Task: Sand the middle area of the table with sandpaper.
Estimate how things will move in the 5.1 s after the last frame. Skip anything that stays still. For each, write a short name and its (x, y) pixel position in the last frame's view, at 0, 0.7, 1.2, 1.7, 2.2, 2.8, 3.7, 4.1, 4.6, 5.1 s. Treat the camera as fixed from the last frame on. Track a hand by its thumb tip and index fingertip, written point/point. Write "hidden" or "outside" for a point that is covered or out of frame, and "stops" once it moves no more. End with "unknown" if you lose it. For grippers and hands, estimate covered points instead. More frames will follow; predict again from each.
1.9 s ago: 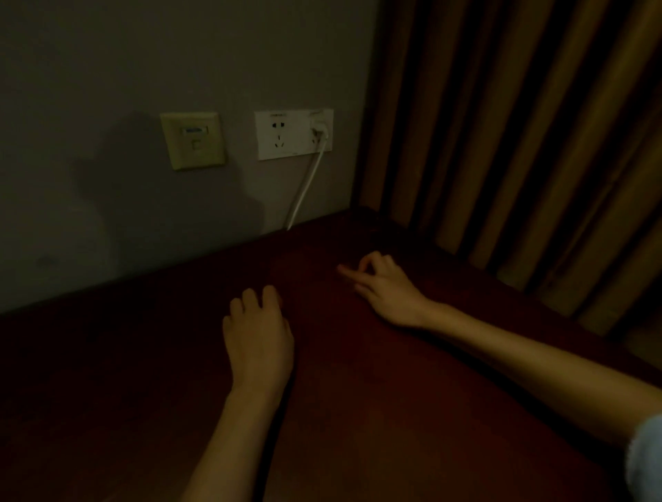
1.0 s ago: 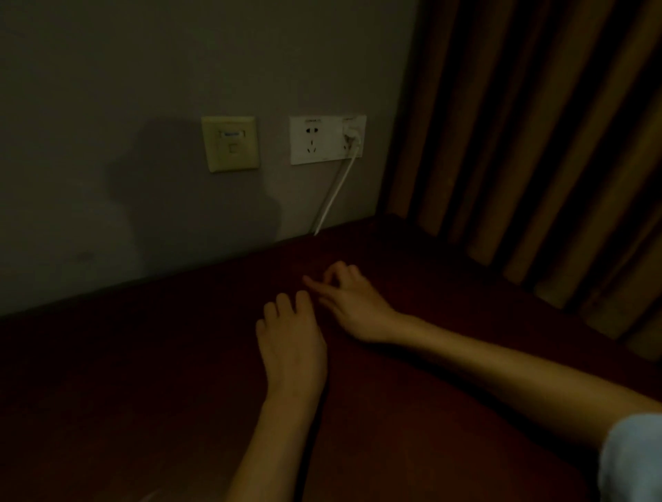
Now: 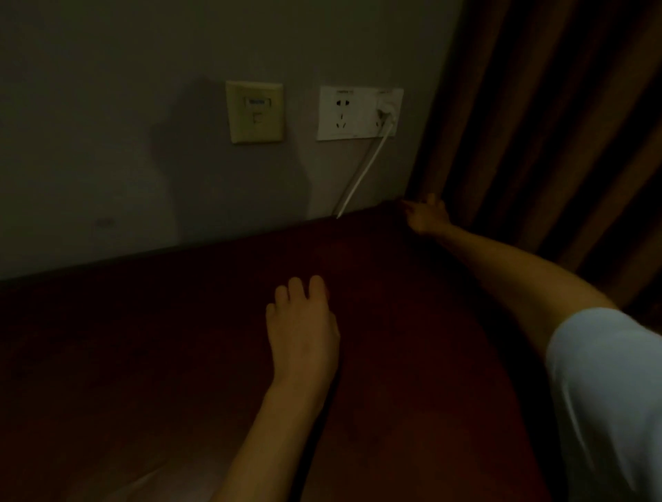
reddish-brown sandpaper sheet: hidden hidden (428, 234) hidden hidden (376, 247) (378, 352) (378, 451) (357, 484) (575, 345)
left hand: (321, 301)/(320, 283) (327, 292)/(323, 271) (322, 297)/(320, 278) (324, 296)/(320, 273) (322, 299)/(320, 278) (323, 298)/(322, 289) (257, 357)/(258, 346) (253, 374)/(254, 363) (266, 424)/(267, 407) (329, 475)/(329, 453)
right hand: (402, 213)/(402, 200) (387, 202)/(382, 196) (418, 234)/(413, 220) (383, 203)/(383, 199) (444, 220)/(455, 215) (370, 249)/(363, 234) (532, 269)/(531, 257) (386, 474)/(340, 414) (357, 493)/(321, 428) (567, 349)/(554, 317)

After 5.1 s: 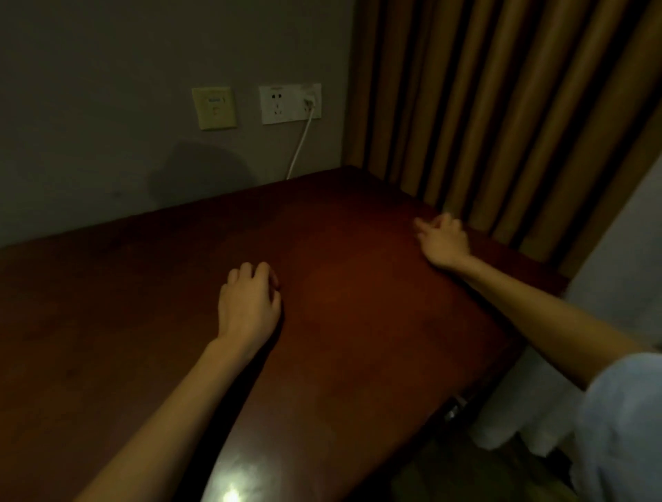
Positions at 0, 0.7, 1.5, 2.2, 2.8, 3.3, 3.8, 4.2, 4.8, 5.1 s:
reddish-brown sandpaper sheet: (426, 232) (502, 272) (281, 384) (156, 399) (211, 296) (182, 247) (49, 344) outside outside outside
left hand: (274, 285)/(274, 277) (290, 301)/(292, 294) (70, 433)/(68, 410) outside outside (1, 366)/outside outside outside outside outside
right hand: (419, 233)/(417, 220) (497, 270)/(497, 255) (265, 399)/(263, 353) (146, 413)/(125, 381) (203, 302)/(189, 281) (181, 250)/(162, 237) (49, 346)/(11, 338) outside outside outside

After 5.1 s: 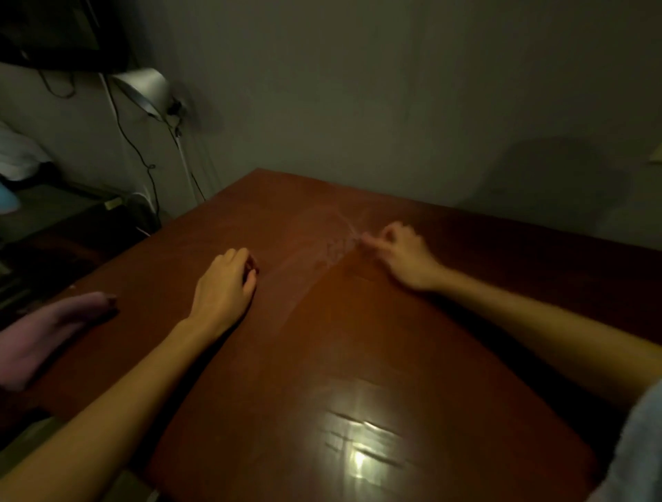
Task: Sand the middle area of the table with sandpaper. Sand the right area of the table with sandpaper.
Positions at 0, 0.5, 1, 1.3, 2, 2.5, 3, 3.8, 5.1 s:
reddish-brown sandpaper sheet: (379, 248) (286, 295) (409, 206) (226, 289) (307, 197) (318, 201) (179, 222) (262, 174) (202, 241)
pinkish-purple cloth: (47, 331) (47, 331) (47, 331) (47, 331) (47, 331) (47, 331) (47, 331) (47, 331) outside
left hand: (253, 269)/(251, 267) (257, 246)/(258, 243) (238, 240)/(239, 237) (218, 245)/(217, 240) (204, 221)/(194, 226) (149, 238)/(141, 244) (142, 234)/(137, 240) (153, 233)/(147, 240) outside
right hand: (369, 252)/(368, 239) (291, 298)/(275, 280) (408, 200)/(413, 199) (231, 286)/(221, 263) (307, 196)/(313, 190) (315, 201)/(318, 188) (179, 217)/(174, 201) (257, 170)/(262, 166) (196, 236)/(203, 220)

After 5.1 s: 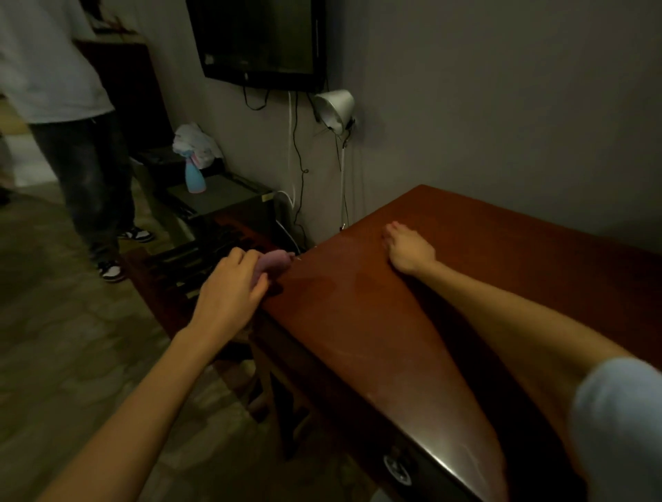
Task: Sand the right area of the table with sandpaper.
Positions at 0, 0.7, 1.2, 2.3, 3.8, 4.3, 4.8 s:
reddish-brown sandpaper sheet: (387, 242) (292, 267) (380, 262) (441, 413) (407, 306) (285, 298) (254, 297)
pinkish-purple cloth: (269, 264) (232, 263) (269, 265) (275, 291) (302, 276) (223, 271) (233, 256)
left hand: (266, 273)/(264, 257) (227, 274)/(225, 261) (264, 271)/(263, 253) (400, 315)/(401, 304) (313, 290)/(295, 251) (227, 283)/(211, 274) (241, 267)/(227, 264)
right hand: (386, 236)/(388, 223) (296, 268)/(283, 251) (379, 258)/(376, 241) (446, 410)/(462, 366) (409, 304)/(421, 280) (292, 295)/(267, 286) (270, 271)/(252, 265)

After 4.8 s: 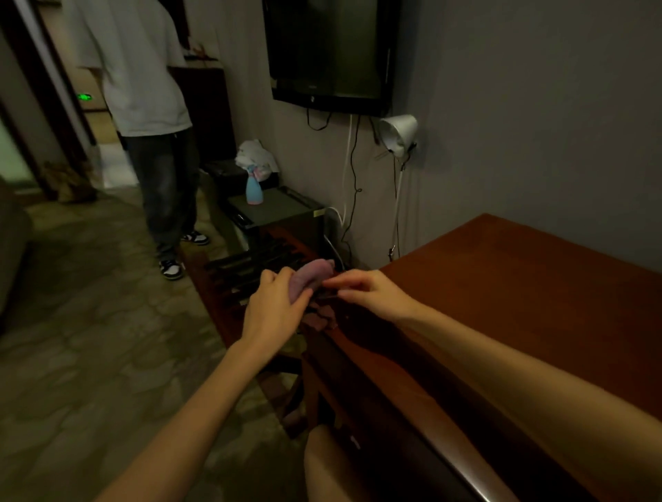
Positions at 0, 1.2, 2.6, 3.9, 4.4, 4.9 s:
reddish-brown sandpaper sheet: (321, 317) (304, 282) (315, 285) (343, 308) (287, 343) (287, 343)
pinkish-purple cloth: (309, 276) (327, 317) (363, 268) (409, 267) (421, 258) (432, 250)
left hand: (311, 286)/(298, 281) (296, 286)/(299, 269) (310, 289)/(310, 271) (356, 296)/(345, 292) (376, 276)/(369, 272) (385, 274)/(376, 260)
right hand: (339, 293)/(321, 285) (320, 318)/(326, 310) (364, 266)/(365, 265) (405, 271)/(407, 274) (415, 264)/(417, 267) (423, 256)/(425, 259)

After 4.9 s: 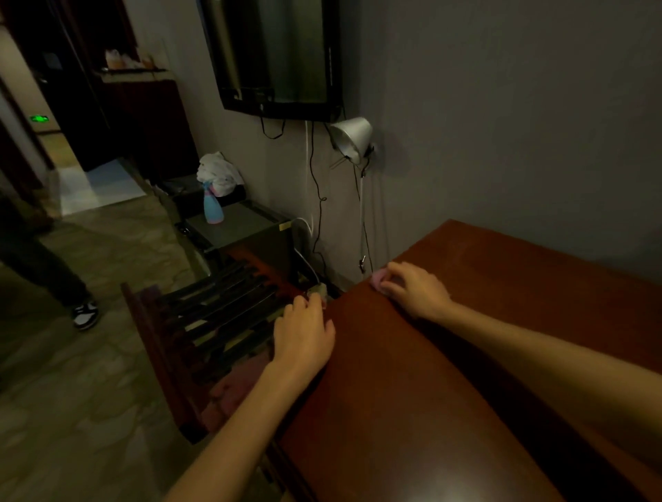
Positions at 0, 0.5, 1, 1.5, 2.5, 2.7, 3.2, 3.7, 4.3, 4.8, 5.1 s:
pinkish-purple cloth: (382, 281) (402, 285) (392, 274) (390, 266) (428, 228) (434, 249) (426, 228) (467, 216) (480, 222) (450, 243) (469, 226)
left hand: (332, 313)/(322, 296) (358, 287)/(350, 277) (362, 270)/(353, 269) (376, 269)/(372, 262) (392, 261)/(389, 258) stops
right hand: (377, 283)/(380, 287) (403, 288)/(405, 291) (392, 281)/(397, 284) (390, 274)/(393, 274) (422, 230)/(426, 232) (433, 258)/(438, 256) (421, 230)/(424, 232) (458, 215)/(468, 218) (477, 224)/(477, 223) (453, 249)/(445, 246) (465, 230)/(465, 228)

